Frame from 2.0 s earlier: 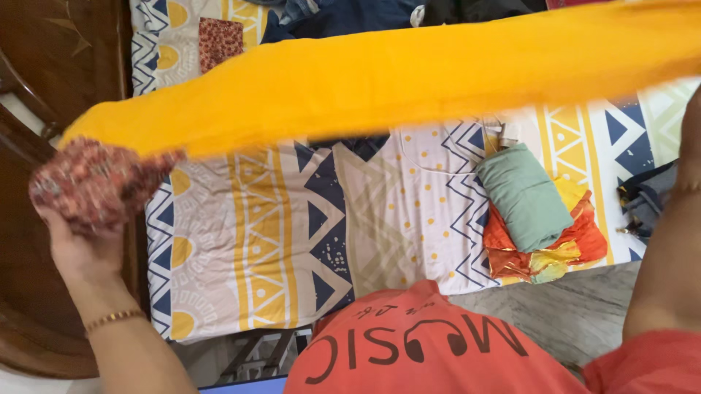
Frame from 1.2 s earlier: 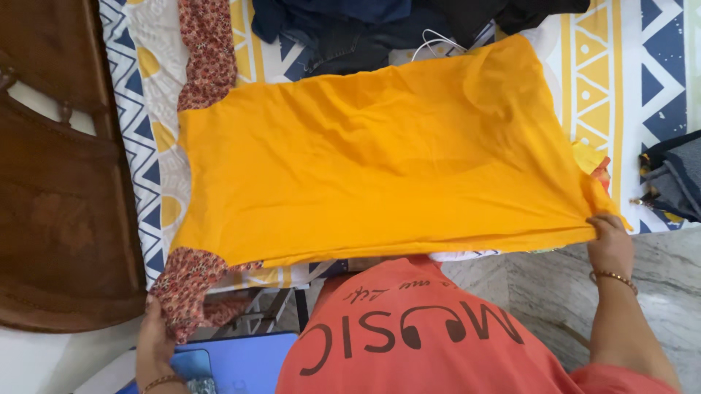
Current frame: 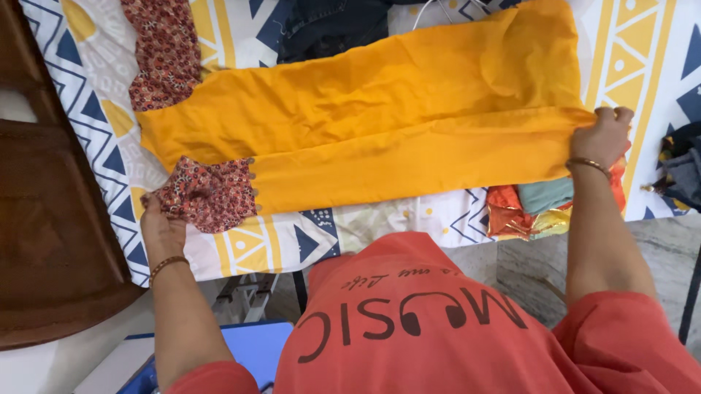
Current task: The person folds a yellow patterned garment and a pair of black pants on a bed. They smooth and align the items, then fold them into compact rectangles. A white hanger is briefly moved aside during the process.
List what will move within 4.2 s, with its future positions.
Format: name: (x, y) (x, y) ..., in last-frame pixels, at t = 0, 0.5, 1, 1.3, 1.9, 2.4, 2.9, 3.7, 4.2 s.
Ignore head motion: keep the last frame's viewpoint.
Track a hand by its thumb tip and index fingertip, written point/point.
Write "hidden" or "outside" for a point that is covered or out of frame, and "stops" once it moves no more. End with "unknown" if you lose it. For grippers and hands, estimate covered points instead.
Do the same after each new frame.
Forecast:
yellow garment with floral sleeves: (367, 126) (379, 121) (371, 128) (373, 131) (343, 144) (347, 141) (367, 127) (346, 137) (357, 126)
left hand: (148, 191)/(162, 184) (290, 184)/(284, 168) (246, 195)/(232, 182) (217, 194)/(190, 198) (268, 204)/(267, 205) (260, 214)/(263, 196) (231, 222)/(222, 206) (300, 219)/(311, 223) (330, 165)/(331, 159)
right hand: (583, 129)/(596, 113) (429, 155)/(427, 138) (375, 176)/(368, 161) (350, 187)/(341, 171) (249, 177)/(253, 144) (258, 159)/(258, 155) (351, 190)/(352, 188) (273, 160)/(276, 146) (360, 154)/(361, 136)

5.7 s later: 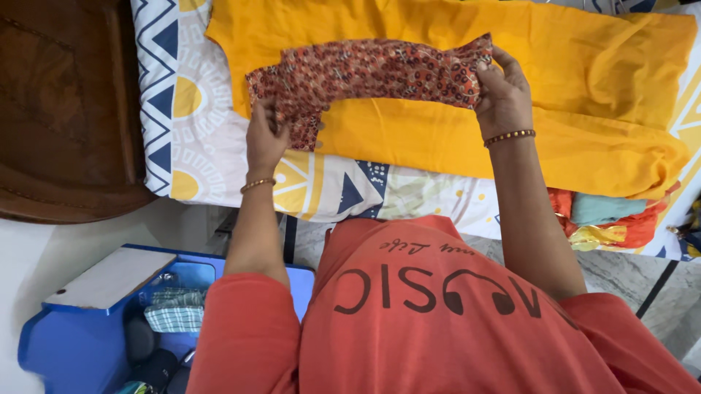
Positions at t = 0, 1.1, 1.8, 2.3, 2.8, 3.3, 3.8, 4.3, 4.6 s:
yellow garment with floral sleeves: (449, 88) (445, 88) (437, 97) (445, 95) (449, 96) (449, 100) (447, 101) (448, 105) (442, 116)
left hand: (289, 125)/(271, 104) (216, 130)/(210, 123) (217, 160)/(215, 151) (221, 155)/(208, 138) (291, 133)/(286, 107) (298, 106)/(285, 99) (292, 96)/(286, 93) (339, 114)/(338, 106) (383, 61)/(391, 45)
right hand: (482, 70)/(489, 50) (466, 134)/(473, 98) (457, 141)/(453, 141) (422, 145)/(437, 140) (414, 150)/(420, 129) (439, 147)/(441, 142) (432, 130)/(441, 127) (431, 124)/(431, 118) (449, 83)/(461, 51)

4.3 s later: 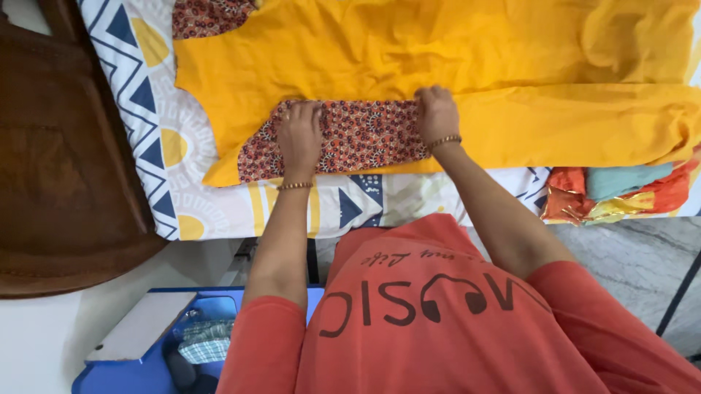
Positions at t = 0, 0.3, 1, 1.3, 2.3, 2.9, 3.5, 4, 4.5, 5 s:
yellow garment with floral sleeves: (433, 77) (426, 92) (435, 109) (430, 125) (391, 132) (397, 139) (387, 130) (383, 126) stops
left hand: (319, 113)/(316, 106) (350, 48)/(353, 29) (338, 79)/(339, 74) (331, 134)/(337, 126) (435, 142)/(439, 126) (417, 146)/(421, 145) (407, 159)/(421, 151) (406, 152)/(427, 138) (409, 154)/(428, 140) (403, 150)/(426, 138)
right hand: (422, 101)/(420, 94) (429, 53)/(432, 16) (466, 58)/(467, 60) (522, 85)/(517, 85) (531, 99)/(530, 93) (554, 93)/(555, 92) (541, 107)/(573, 91) (578, 124)/(605, 117) (525, 55)/(529, 58) (575, 123)/(589, 112)

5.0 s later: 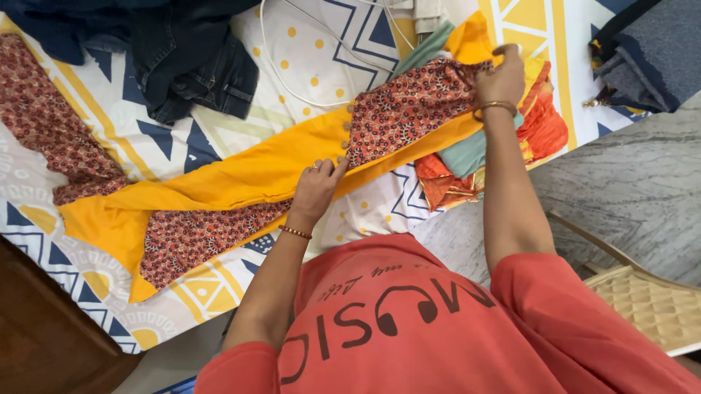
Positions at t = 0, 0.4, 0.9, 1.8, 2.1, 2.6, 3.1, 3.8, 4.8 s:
left hand: (331, 178)/(345, 157) (334, 180)/(347, 159) (333, 181)/(345, 160) (339, 167)/(341, 153) (339, 161)/(339, 158) (338, 175)/(337, 167) (340, 176)/(341, 162) (371, 205)/(380, 173) (371, 207)/(378, 174)
right hand: (490, 65)/(496, 48) (423, 47)/(421, 43) (437, 64)/(443, 59) (510, 46)/(514, 49) (505, 74)/(514, 72) (498, 70)/(505, 73) (516, 83)/(523, 80) (528, 95)/(527, 93) (516, 90)/(517, 92)

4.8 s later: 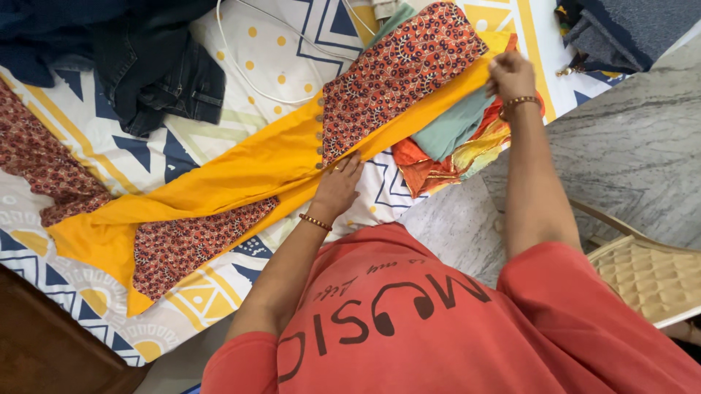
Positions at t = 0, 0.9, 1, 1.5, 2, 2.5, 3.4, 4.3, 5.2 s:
yellow garment with floral sleeves: (285, 159) (275, 159) (274, 159) (295, 148) (299, 160) (289, 164) (284, 158) (239, 143) (247, 183)
left hand: (358, 195)/(361, 161) (330, 169)/(336, 155) (305, 168)/(308, 158) (203, 204)/(197, 198) (219, 193)/(222, 189) (211, 225)/(200, 219) (187, 193)/(164, 188) (164, 226)/(157, 215) (139, 242)/(158, 234)
right hand: (490, 61)/(491, 62) (398, 94)/(395, 77) (398, 92)/(396, 79) (293, 180)/(287, 177) (283, 183)/(276, 180) (285, 186)/(279, 185) (247, 180)/(240, 178) (98, 175)/(97, 162) (177, 315)/(171, 305)

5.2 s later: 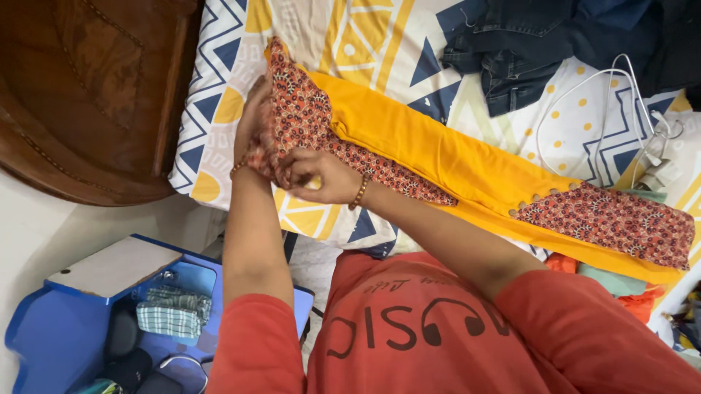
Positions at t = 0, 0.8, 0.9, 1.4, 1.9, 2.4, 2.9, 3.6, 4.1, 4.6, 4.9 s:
yellow garment with floral sleeves: (455, 175) (455, 176) (456, 175) (465, 176) (463, 177) (466, 181) (461, 181) (458, 179) (459, 177) (467, 183) (461, 179)
left hand: (281, 84)/(280, 90) (261, 76)/(250, 70) (261, 86)/(248, 67) (280, 82)/(268, 58) (286, 87)/(272, 53) (275, 50)/(255, 49) (293, 71)/(270, 71) (296, 93)/(279, 89) (301, 103)/(290, 103) (367, 166)/(373, 134) (373, 177)/(392, 153)
right hand: (293, 190)/(291, 174) (343, 209)/(342, 196) (378, 206)/(379, 186) (436, 197)/(439, 171) (435, 180)/(444, 155) (433, 185)/(436, 166) (431, 179)/(441, 155) (428, 180)/(438, 158) (428, 178)/(435, 160) (435, 192)/(455, 168) (452, 209)/(478, 187)

